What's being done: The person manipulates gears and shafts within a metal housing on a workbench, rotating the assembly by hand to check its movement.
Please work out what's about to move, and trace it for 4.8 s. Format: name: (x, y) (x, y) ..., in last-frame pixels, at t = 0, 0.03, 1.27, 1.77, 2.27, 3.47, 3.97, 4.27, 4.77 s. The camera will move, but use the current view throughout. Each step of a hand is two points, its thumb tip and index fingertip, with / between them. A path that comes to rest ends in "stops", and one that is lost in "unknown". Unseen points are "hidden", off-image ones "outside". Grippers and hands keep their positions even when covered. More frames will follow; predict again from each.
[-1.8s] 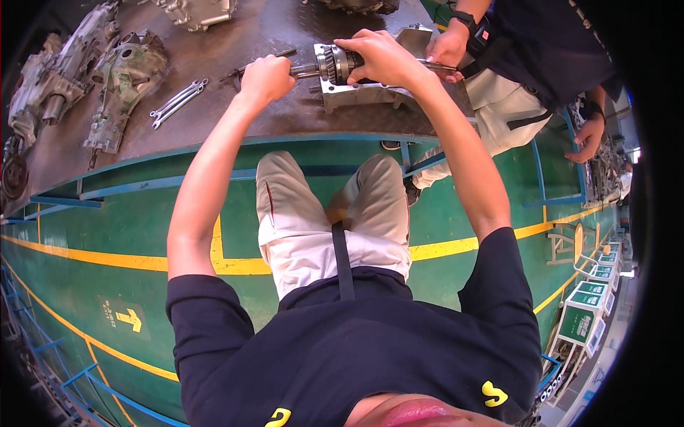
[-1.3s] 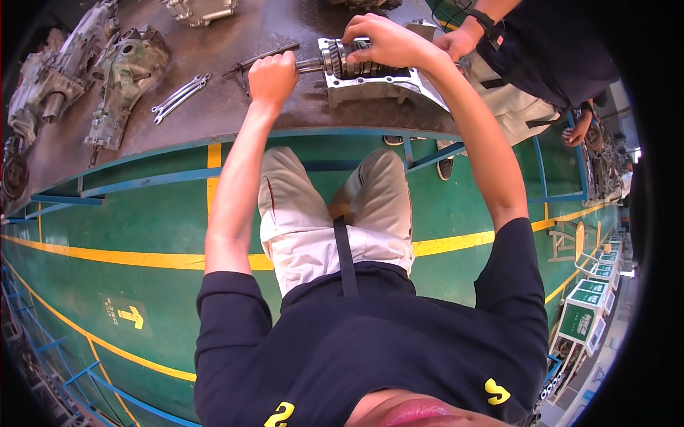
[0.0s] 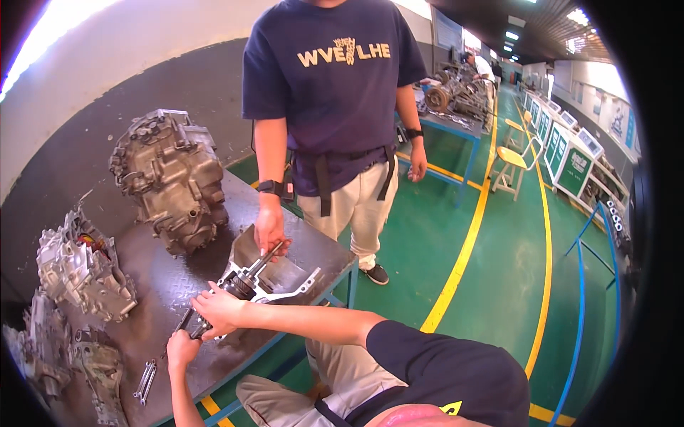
steel gear shaft assembly: (235, 290) (233, 291) (232, 295) (232, 295) (228, 297) (228, 293) (223, 294) (217, 299) (215, 297)
right hand: (206, 340)/(194, 301) (206, 340)/(194, 300) (229, 347)/(207, 315) unknown

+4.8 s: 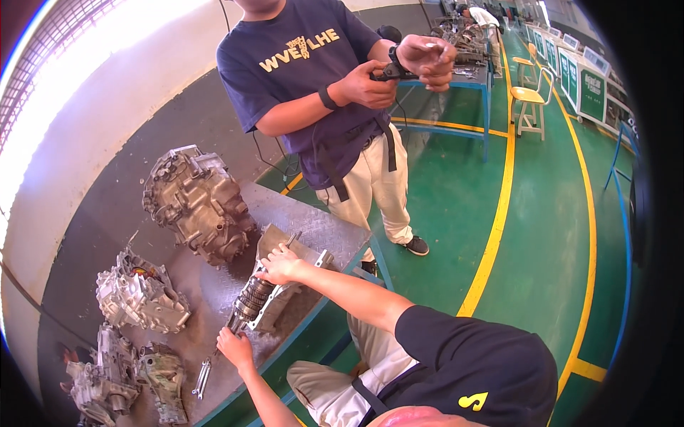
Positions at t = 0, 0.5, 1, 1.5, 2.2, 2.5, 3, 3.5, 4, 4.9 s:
right hand: (256, 276)/(265, 263) (258, 280)/(262, 262) (265, 285)/(267, 264) (274, 284)/(275, 263) (277, 280)/(277, 260) (272, 287)/(272, 268) (275, 281)/(275, 263) stops

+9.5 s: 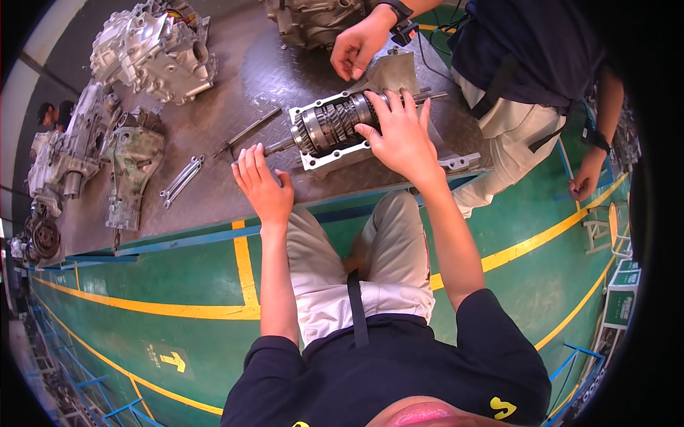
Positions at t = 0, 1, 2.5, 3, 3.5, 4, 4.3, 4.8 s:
right hand: (361, 126)/(374, 92) (354, 130)/(359, 92) (379, 128)/(361, 94) (381, 128)/(362, 93) (380, 128)/(358, 97) (365, 135)/(344, 100) (324, 153)/(305, 107) (345, 144)/(321, 104)

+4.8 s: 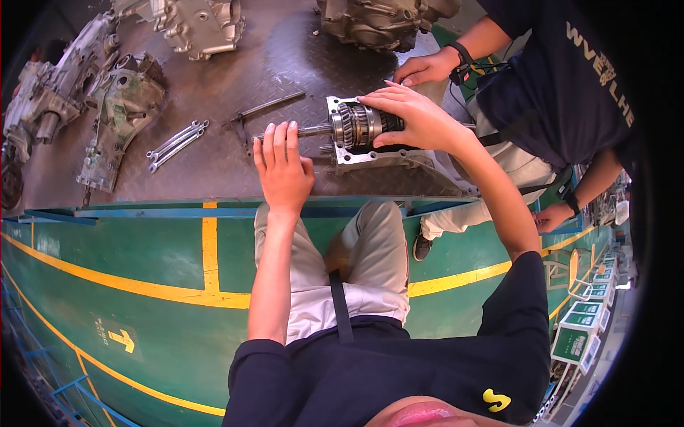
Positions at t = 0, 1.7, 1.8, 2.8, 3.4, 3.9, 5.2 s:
right hand: (375, 144)/(361, 99) (351, 146)/(342, 101) (351, 146)/(342, 100) (346, 146)/(338, 99) (341, 143)/(345, 95) (330, 145)/(343, 100) (346, 140)/(353, 101)

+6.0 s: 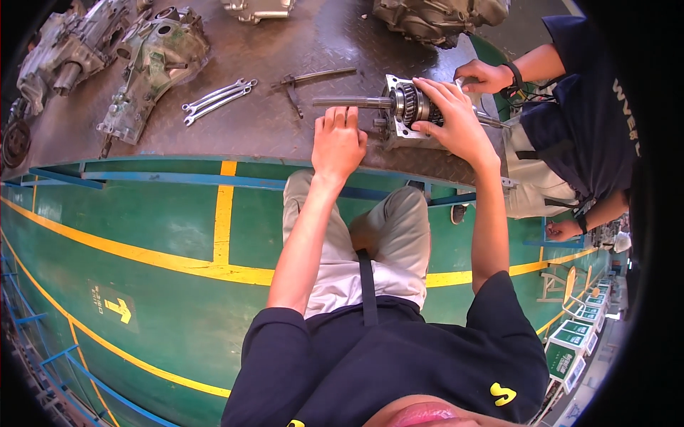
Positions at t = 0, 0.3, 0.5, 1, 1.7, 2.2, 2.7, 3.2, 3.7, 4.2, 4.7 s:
steel gear shaft assembly: (426, 105) (427, 104) (431, 108) (423, 106) (424, 103) (421, 105) (424, 106) (408, 99) (408, 99) (434, 108) (420, 98)
left hand: (357, 129)/(353, 106) (350, 127)/(345, 105) (348, 127)/(344, 107) (343, 126)/(337, 108) (349, 123)/(346, 108) (349, 127)/(345, 114) (337, 129)/(332, 115) (312, 122)/(311, 113) (317, 124)/(317, 116) (332, 129)/(328, 124) (336, 125)/(333, 118)
right hand: (417, 125)/(418, 82) (422, 122)/(419, 77) (433, 123)/(432, 87) (412, 121)/(407, 78) (419, 116)/(413, 77) (408, 115)/(403, 79) (397, 116)/(402, 87) (368, 115)/(380, 77) (373, 100)/(383, 78) (385, 133)/(402, 100) (383, 97)/(397, 65)

